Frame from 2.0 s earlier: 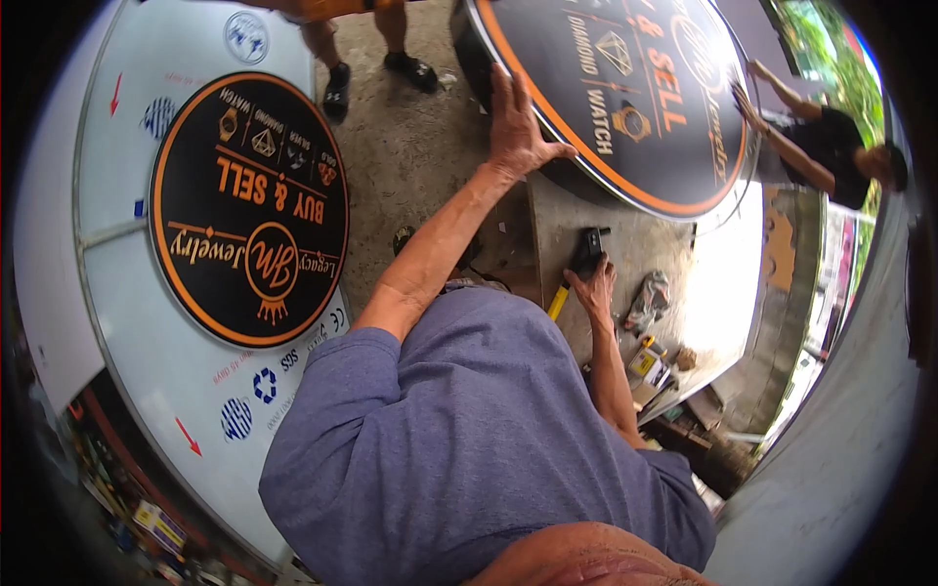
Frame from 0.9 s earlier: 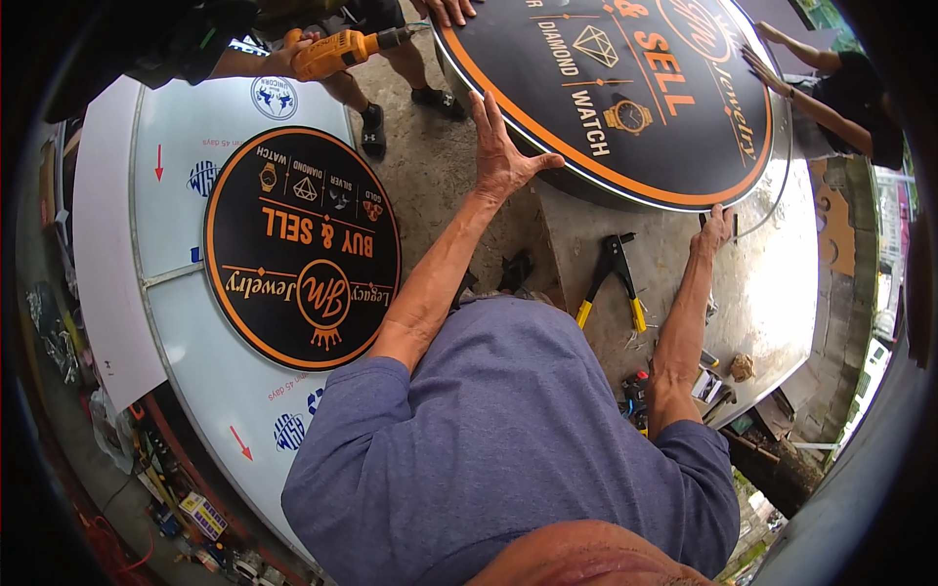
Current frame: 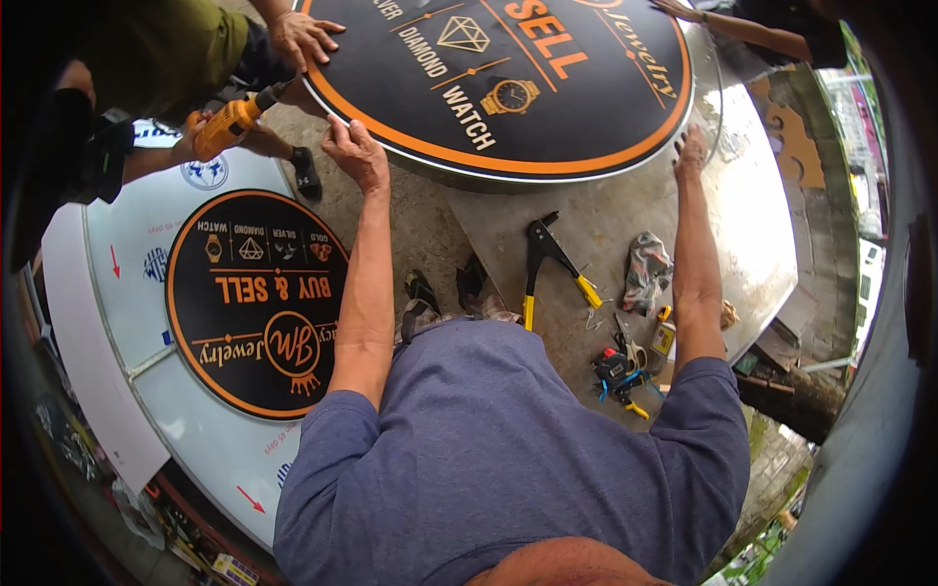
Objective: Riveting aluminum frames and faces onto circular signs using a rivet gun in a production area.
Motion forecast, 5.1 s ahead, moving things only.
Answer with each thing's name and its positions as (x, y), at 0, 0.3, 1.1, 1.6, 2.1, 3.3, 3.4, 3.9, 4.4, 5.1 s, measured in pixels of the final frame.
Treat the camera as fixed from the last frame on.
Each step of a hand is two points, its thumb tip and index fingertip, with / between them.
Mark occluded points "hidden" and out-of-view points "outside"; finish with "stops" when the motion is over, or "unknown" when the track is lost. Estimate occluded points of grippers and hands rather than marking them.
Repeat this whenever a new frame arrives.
right hand: (691, 123)/(691, 121) (672, 105)/(662, 99) (688, 108)/(681, 101) stops

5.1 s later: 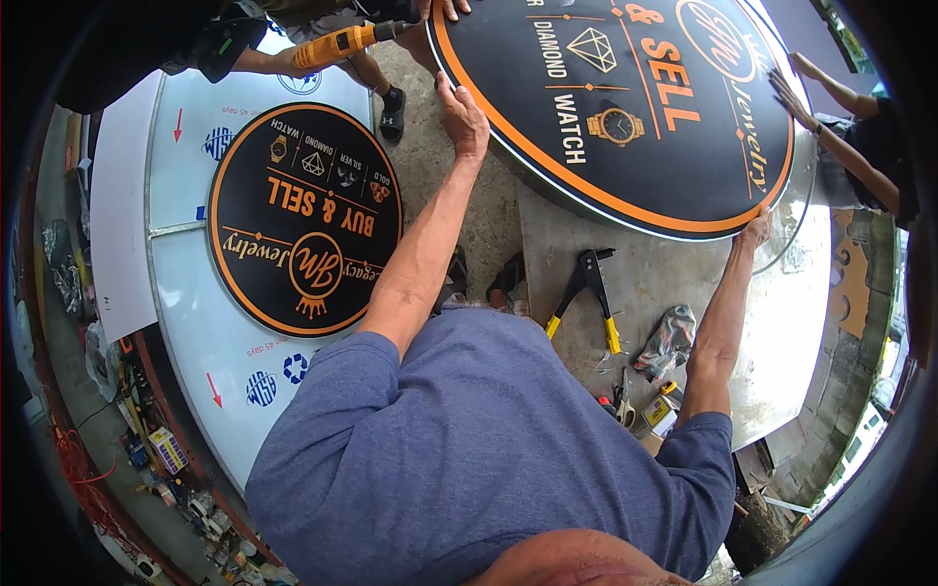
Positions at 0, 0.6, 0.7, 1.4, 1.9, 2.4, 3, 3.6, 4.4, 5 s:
black rivet gun with yellow handles: (586, 274) (586, 274) (586, 274) (586, 274) (586, 287) (592, 281) (484, 242) (479, 248) (486, 247) (409, 149)
silver blind rivet: hidden hidden hidden hidden hidden hidden hidden (518, 203) (525, 196) (449, 76)
left hand: (458, 85)/(439, 71) (460, 85)/(440, 71) (459, 84)/(439, 69) (453, 83)/(436, 68) (469, 88)/(454, 75) (489, 90)/(465, 77) (498, 90)/(474, 75) (488, 88)/(461, 72) (484, 88)/(460, 72) (472, 102)/(465, 75)

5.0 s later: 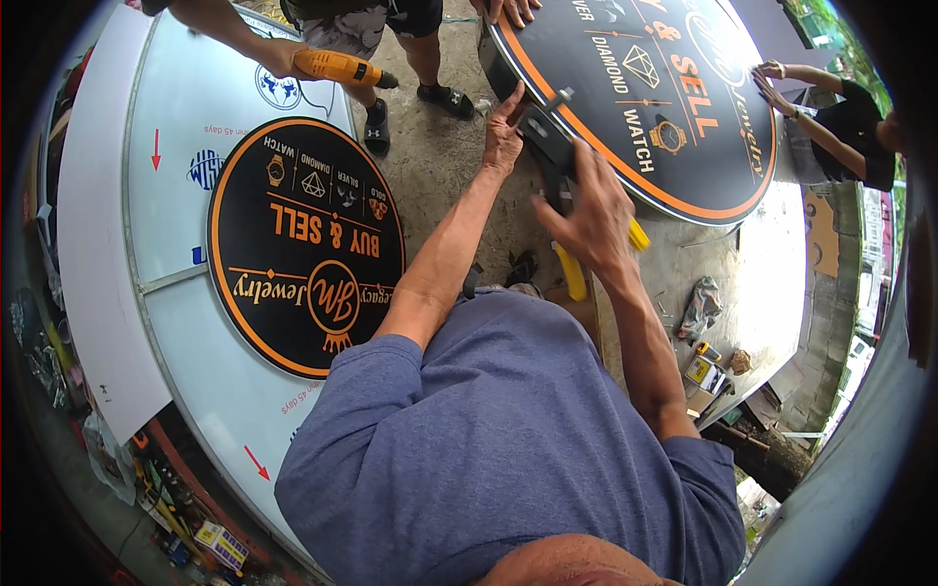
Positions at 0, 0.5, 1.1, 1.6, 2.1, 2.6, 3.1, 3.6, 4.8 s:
black rivet gun with yellow handles: (558, 164) (474, 92) (476, 74) (471, 68) (454, 70) (454, 55) (461, 59) (422, 74) (576, 186)
silver blind rivet: (570, 91) hidden hidden hidden hidden hidden hidden hidden (649, 265)
left hand: (531, 110)/(520, 82) (564, 142)/(552, 107) (577, 144)/(555, 112) (503, 146)/(496, 131) (467, 30)/(467, 38) (472, 32)/(474, 39) (470, 33)/(472, 39) (431, 51)/(437, 54) (594, 169)/(596, 168)
right hand: (545, 197)/(580, 139) (470, 116)/(494, 74) (470, 96)/(496, 64) (462, 92)/(495, 65) (428, 93)/(478, 63) (527, 107)/(543, 119) (528, 105)/(543, 117) (532, 104)/(547, 116) (661, 257)/(654, 256)

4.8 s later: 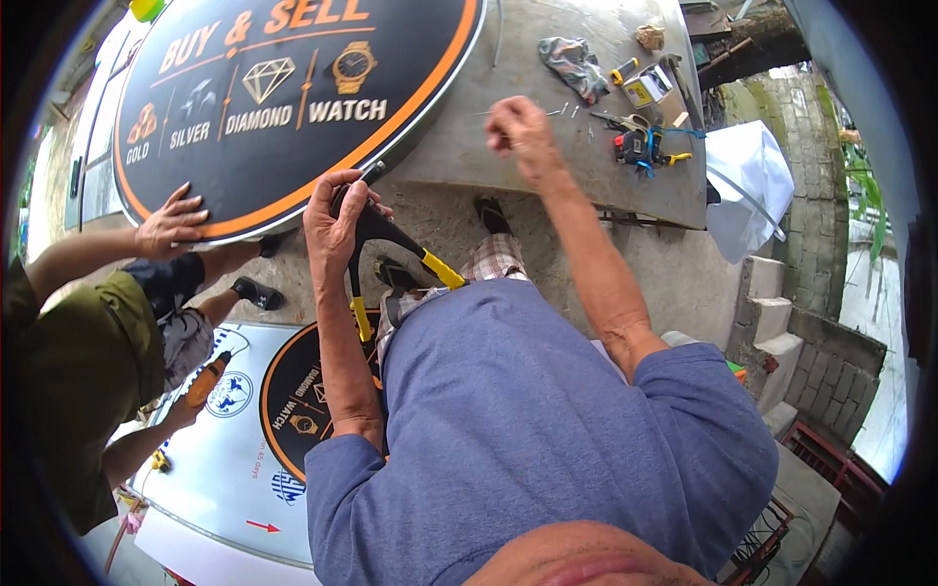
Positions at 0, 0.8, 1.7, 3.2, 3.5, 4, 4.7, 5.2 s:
black rivet gun with yellow handles: (368, 229) (489, 161) (476, 153) (525, 125) (512, 117) stops
silver blind rivet: (491, 129) (664, 92) hidden hidden hidden hidden hidden hidden
left hand: (359, 185)/(361, 176) (469, 124)/(466, 127) (455, 117)/(452, 123) (511, 116)/(499, 107) (469, 282)/(453, 275) (515, 538)/(510, 547) (550, 513)/(547, 520) (507, 584)/outside
right hand: (487, 113)/(484, 118) (668, 91)/(666, 90) (636, 115)/(636, 107) (536, 137)/(536, 118) (504, 186)/(493, 175) outside outside outside

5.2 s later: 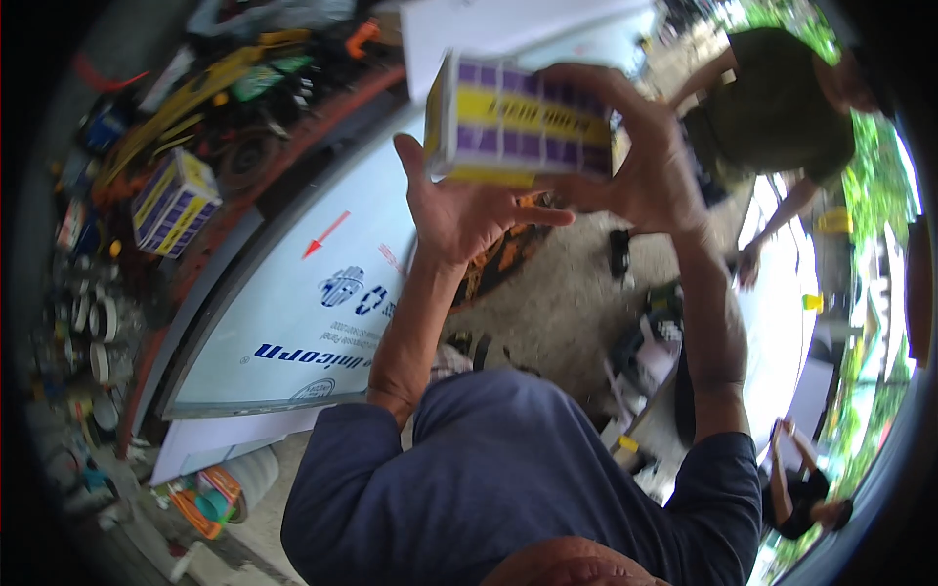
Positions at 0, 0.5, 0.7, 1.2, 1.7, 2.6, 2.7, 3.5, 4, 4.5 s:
purple and yellow blind rivet box: (520, 120) (594, 346) (601, 385) (616, 426) (625, 442) (618, 447) (617, 448) (627, 463) (661, 496) (657, 487)
silver blind rivet: hidden hidden hidden hidden hidden hidden hidden (646, 481) (666, 513) (657, 504)
left hand: (395, 146)/(507, 115) (566, 296)/(605, 312) (595, 343)/(615, 359) (626, 396)/(629, 411) (637, 410)/(634, 425) (640, 422)/(634, 438) (640, 425)/(634, 440) (650, 434)/(640, 455) (682, 474)/(669, 481) (675, 464)/(657, 464)
right hand: (544, 167)/(544, 71) (584, 382)/(623, 336) (589, 413)/(631, 380) (604, 451)/(638, 439) (616, 467)/(644, 465) (618, 463)/(620, 463) (618, 465)/(620, 467) (644, 485)/(640, 484) (664, 514)/(660, 516) (655, 507)/(653, 510)

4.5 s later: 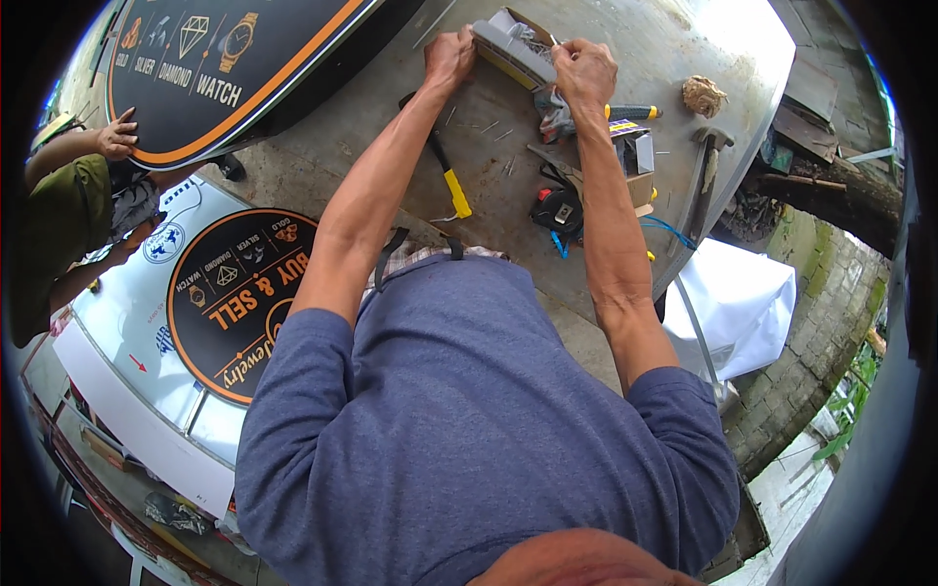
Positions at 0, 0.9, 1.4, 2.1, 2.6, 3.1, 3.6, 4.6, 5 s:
black rivet gun with yellow handles: (432, 139) (418, 126) (436, 123) (394, 236) (400, 238) (396, 232) (357, 228) (235, 202) (200, 243)
silver blind rivet: (555, 42) (373, 165) (314, 177) (314, 166) (325, 172) (315, 172) (337, 125) (185, 171) (165, 227)
left hand: (463, 21)/(472, 49) (359, 154)/(366, 149) (294, 175)/(303, 165) (290, 163)/(305, 148) (304, 169)/(320, 153) (302, 179)/(319, 163) (299, 318)/(317, 256) (289, 258)/(223, 202) (202, 246)/(201, 221)
right hand: (560, 50)/(570, 49) (410, 157)/(446, 125) (411, 144)/(458, 100) (406, 259)/(374, 205) (409, 266)/(380, 211) (407, 258)/(374, 205) (380, 243)/(362, 177) (211, 218)/(229, 187) (236, 278)/(215, 206)

